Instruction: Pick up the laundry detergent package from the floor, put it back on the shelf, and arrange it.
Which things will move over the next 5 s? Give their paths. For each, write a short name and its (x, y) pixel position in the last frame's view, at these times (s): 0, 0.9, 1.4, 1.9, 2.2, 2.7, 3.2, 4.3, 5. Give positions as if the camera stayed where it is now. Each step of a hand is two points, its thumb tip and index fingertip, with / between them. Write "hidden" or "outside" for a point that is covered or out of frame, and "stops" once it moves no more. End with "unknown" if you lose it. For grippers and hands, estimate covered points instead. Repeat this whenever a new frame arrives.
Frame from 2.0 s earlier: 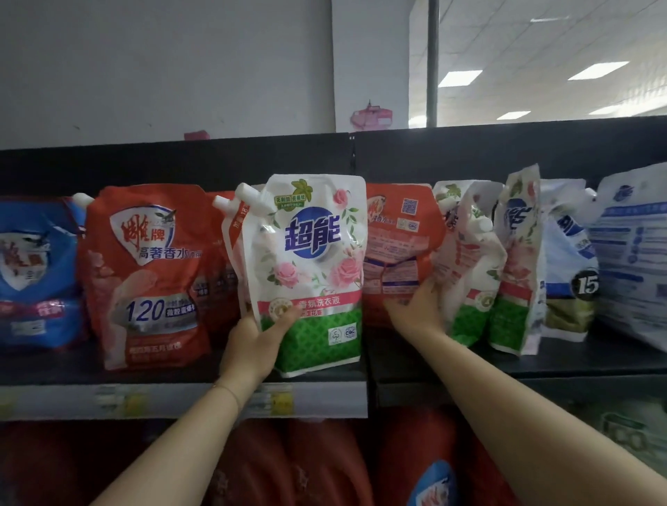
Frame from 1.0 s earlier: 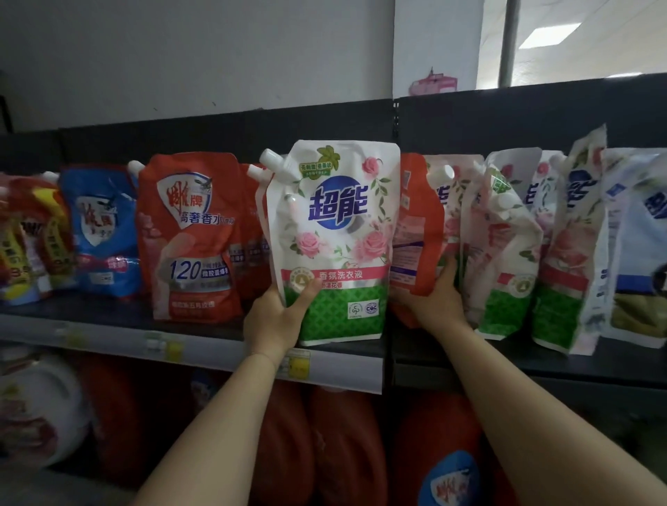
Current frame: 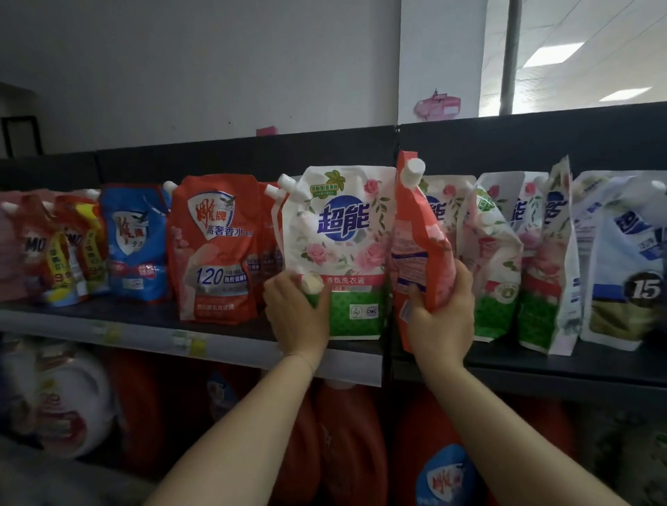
red detergent pouch: (422, 256) (226, 233) (138, 234) (197, 243) (212, 248) (201, 248) (222, 246) (204, 246) (205, 250)
left hand: (328, 286)/(301, 281) (247, 259)/(266, 254) (115, 220)/(157, 227) (159, 238)/(186, 239) (168, 234)/(159, 228) (178, 313)/(188, 255) (198, 309)/(200, 254) (182, 289)/(192, 261) (309, 282)/(293, 285)
right hand: (415, 287)/(445, 259) (225, 340)/(259, 262) (142, 294)/(156, 252) (136, 308)/(154, 245) (152, 299)/(173, 241) (165, 306)/(175, 245) (192, 300)/(202, 253) (191, 303)/(200, 286) (339, 303)/(356, 305)

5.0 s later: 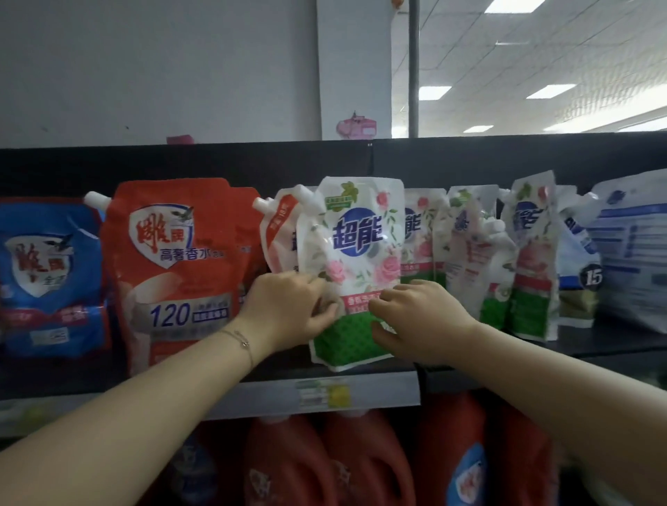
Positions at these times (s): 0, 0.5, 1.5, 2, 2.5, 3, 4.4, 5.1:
white and green rose-print detergent pouch: (354, 271) (356, 271) (422, 255) (413, 250) (423, 251) (423, 251) hidden hidden
creased white and green rose-print detergent pouch: (482, 273) (482, 273) (482, 273) (482, 273) (482, 262) (456, 270) (425, 255) (432, 252)
left hand: (339, 304)/(315, 309) (347, 311)/(313, 286) (395, 310)/(407, 274) (393, 314)/(398, 288) (463, 318)/(458, 318) (446, 297)/(440, 314) (437, 329)/(441, 254) (437, 322)/(426, 263)
right hand: (376, 323)/(387, 322) (369, 323)/(392, 302) (417, 313)/(404, 281) (416, 320)/(399, 285) (454, 288)/(467, 298) (480, 306)/(477, 286) (437, 330)/(448, 258) (432, 323)/(450, 312)

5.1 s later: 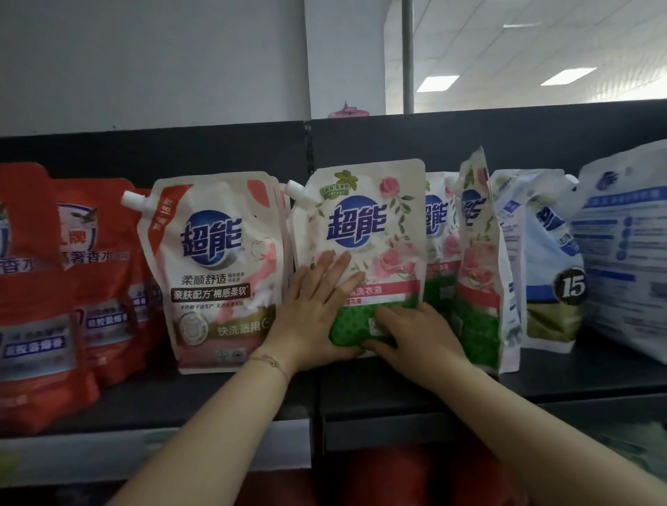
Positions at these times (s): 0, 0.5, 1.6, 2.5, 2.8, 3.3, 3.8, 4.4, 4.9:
white and green rose-print detergent pouch: (485, 263) (485, 263) (528, 257) (499, 253) (484, 249) (452, 246) stops
left hand: (367, 345)/(359, 270) (367, 355)/(359, 268) (510, 305)/(490, 325) (498, 344)/(522, 284) (482, 339)/(504, 274) (467, 306)/(481, 261) (504, 327)/(504, 314) (547, 330)/(502, 300) (547, 333)/(508, 302)
right hand: (363, 346)/(381, 334) (372, 347)/(382, 334) (538, 327)/(550, 327) (497, 328)/(479, 303) (495, 314)/(513, 258) (504, 322)/(527, 256) (531, 312)/(527, 319) (585, 319)/(595, 279) (565, 313)/(600, 279)

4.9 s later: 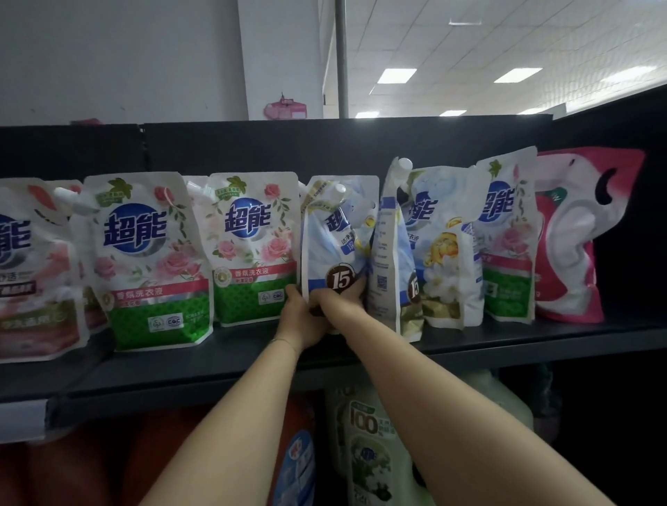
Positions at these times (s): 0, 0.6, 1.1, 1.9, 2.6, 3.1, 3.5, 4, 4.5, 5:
white, blue and gold detergent pouch: (333, 256) (337, 259) (337, 260) (335, 260) (330, 261) (337, 260) (342, 257) (346, 252) (346, 245) (342, 237)
white, blue and gold detergent pouch: (394, 250) (407, 238) (421, 239) stops
left hand: (325, 318)/(303, 293) (345, 319)/(307, 288) (343, 319)/(305, 287) (332, 329)/(324, 299) (311, 314)/(287, 282) (317, 307)/(294, 282) (322, 290)/(297, 276) (323, 298)/(321, 276) (338, 296)/(337, 243) (339, 294)/(335, 236)
right hand: (316, 302)/(369, 272) (370, 301)/(387, 270) (397, 299)/(399, 272) (358, 279)/(365, 266) (345, 296)/(370, 266) (347, 292)/(379, 278) (357, 287)/(379, 272) (339, 299)/(334, 278) (335, 264)/(348, 228) (331, 259)/(350, 227)

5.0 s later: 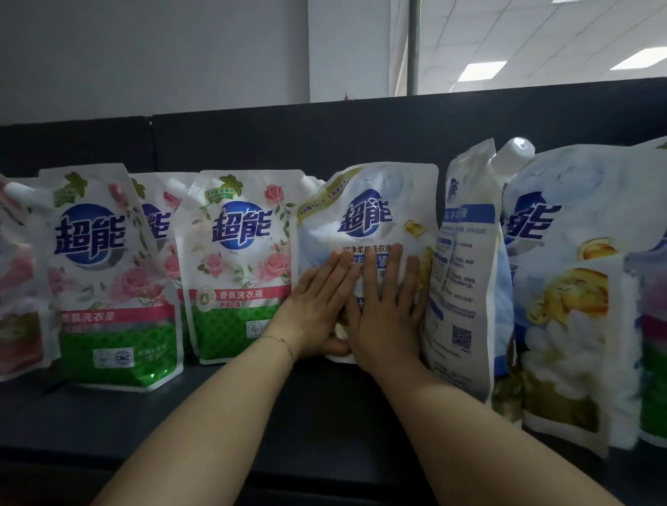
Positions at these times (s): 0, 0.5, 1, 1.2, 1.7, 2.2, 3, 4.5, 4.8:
white, blue and gold detergent pouch: (471, 280) (471, 280) (471, 280) (471, 280) (476, 282) (466, 288) (462, 196) (498, 305) (498, 305)
white, blue and gold detergent pouch: (573, 297) (573, 297) (573, 297) (573, 297) (569, 288) (565, 294) (542, 312) (323, 307) (359, 301)
left hand: (358, 339)/(356, 257) (361, 324)/(358, 254) (376, 348)/(371, 286) (441, 390)/(425, 335) (524, 421)/(435, 334) (478, 414)/(418, 330) (443, 376)/(455, 359) (268, 368)/(251, 334) (295, 416)/(273, 334)
right hand: (347, 290)/(376, 247) (346, 290)/(367, 244) (392, 368)/(405, 369) (494, 353)/(518, 390) (594, 376)/(599, 405) (564, 379)/(610, 425) (426, 439)/(441, 478) (343, 413)/(334, 418) (355, 392)/(381, 372)

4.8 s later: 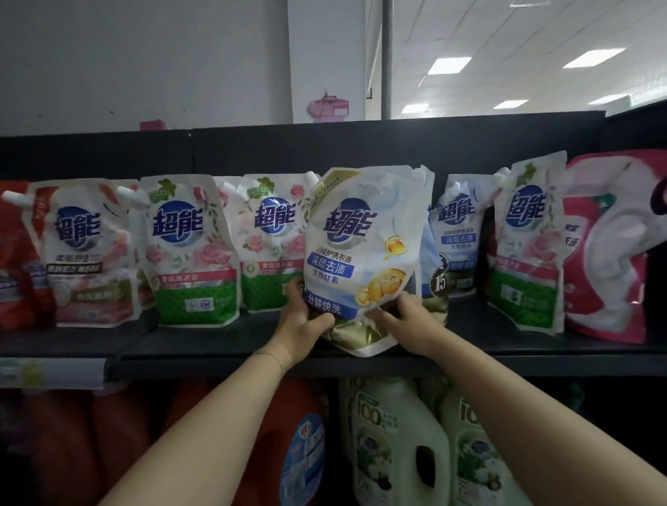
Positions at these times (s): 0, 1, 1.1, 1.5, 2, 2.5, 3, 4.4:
white, blue and gold detergent pouch: (435, 261) (435, 261) (435, 261) (435, 261) (435, 261) (435, 261) (435, 261) (464, 228)
white, blue and gold detergent pouch: (364, 259) (369, 249) (364, 247) (356, 246) (360, 245) (360, 244) (362, 244) (360, 251)
left hand: (335, 317)/(311, 281) (360, 329)/(361, 257) (365, 321)/(359, 252) (368, 308)/(357, 245) (369, 309)/(356, 243) (361, 316)/(356, 245) (367, 312)/(357, 250) (475, 271)/(441, 241)
right hand: (364, 310)/(376, 304) (354, 285)/(369, 242) (355, 278)/(367, 238) (354, 267)/(363, 233) (353, 276)/(370, 233) (343, 288)/(348, 245) (349, 290)/(353, 246) (478, 260)/(465, 261)

